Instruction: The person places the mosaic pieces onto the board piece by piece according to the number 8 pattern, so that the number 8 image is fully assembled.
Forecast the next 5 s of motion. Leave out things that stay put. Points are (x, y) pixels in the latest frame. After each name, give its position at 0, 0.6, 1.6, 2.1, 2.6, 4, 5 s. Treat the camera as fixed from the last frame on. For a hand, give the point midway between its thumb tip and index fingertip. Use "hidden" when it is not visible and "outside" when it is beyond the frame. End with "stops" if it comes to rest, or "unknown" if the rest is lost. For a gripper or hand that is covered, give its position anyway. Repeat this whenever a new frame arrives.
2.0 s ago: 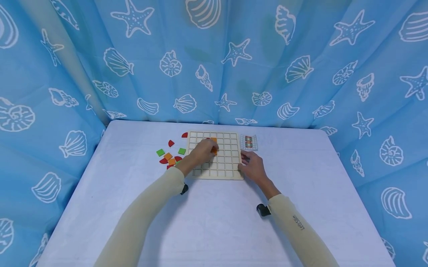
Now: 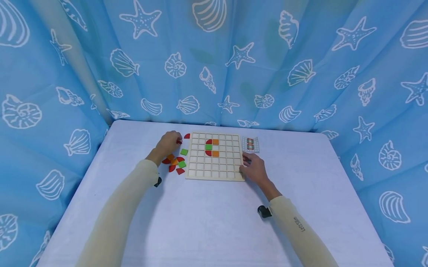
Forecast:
red quarter-circle tile: (179, 142) (182, 141) (193, 145) (215, 151) (223, 154) stops
left hand: (186, 144) (189, 145) (201, 146) (221, 152) (227, 155) (208, 147) (170, 153)

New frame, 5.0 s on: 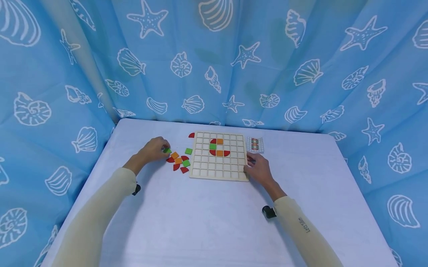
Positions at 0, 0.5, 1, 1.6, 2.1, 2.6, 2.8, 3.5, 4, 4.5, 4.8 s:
green square tile: (167, 151) (170, 149) (174, 148) (176, 149) (195, 149) (215, 148) (222, 148) (227, 147) stops
left hand: (175, 152) (178, 150) (182, 150) (184, 150) (202, 150) (221, 149) (227, 148) (232, 147) (232, 148) (218, 137) (201, 134)

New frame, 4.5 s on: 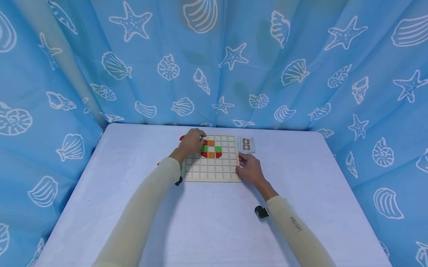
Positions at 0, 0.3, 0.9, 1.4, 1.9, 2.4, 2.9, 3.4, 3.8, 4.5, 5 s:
red quarter-circle tile: (182, 138) (182, 138) (183, 137) (182, 139) (180, 142) (180, 143) (180, 143) (180, 142) (181, 143) (180, 145) (193, 143)
left hand: (209, 138) (192, 136) (190, 138) (189, 140) (188, 141) (186, 143) (187, 142) (186, 143) (187, 144) (187, 146) (200, 143)

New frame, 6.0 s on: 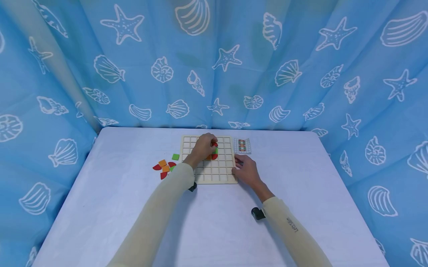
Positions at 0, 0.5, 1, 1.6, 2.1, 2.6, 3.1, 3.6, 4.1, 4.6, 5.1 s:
green square tile: (176, 156) (176, 156) (176, 156) (176, 156) (176, 156) (175, 156) (165, 155) stops
orange square tile: (163, 163) (163, 163) (163, 163) (163, 163) (163, 163) (163, 163) (163, 163) (160, 162) (157, 161) (159, 158) (187, 156)
left hand: (220, 144) (219, 143) (218, 143) (215, 141) (194, 142) (183, 157) (173, 155) (170, 159) (166, 159) (168, 156) (194, 153)

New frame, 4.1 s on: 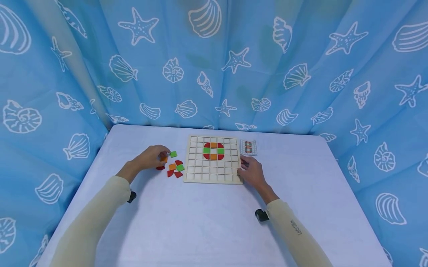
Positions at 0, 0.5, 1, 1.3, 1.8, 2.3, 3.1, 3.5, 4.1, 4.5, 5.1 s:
orange square tile: (165, 159) (166, 157) (194, 155) (205, 161) (213, 163) stops
red quarter-circle tile: (179, 162) (179, 162) (179, 162) (179, 162) (179, 162) (179, 162) (179, 162) (180, 162) (179, 157) (181, 158) (189, 157)
left hand: (173, 158) (175, 155) (200, 152) (211, 159) (218, 160) (220, 160) (207, 156) (190, 163) (187, 161) (189, 159) (197, 157)

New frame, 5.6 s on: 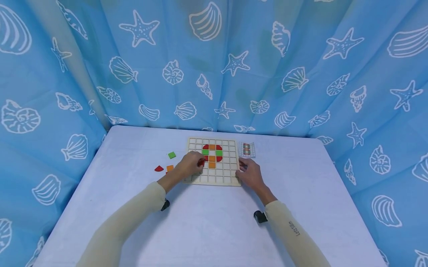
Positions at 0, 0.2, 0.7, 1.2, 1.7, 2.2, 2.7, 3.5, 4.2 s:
green square tile: (172, 155) (172, 155) (172, 155) (172, 155) (172, 155) (172, 154) (172, 154) (187, 159) (202, 170)
left hand: (208, 162) (210, 162) (211, 164) (201, 151) (177, 153) (180, 156) (181, 156) (194, 160) (210, 170)

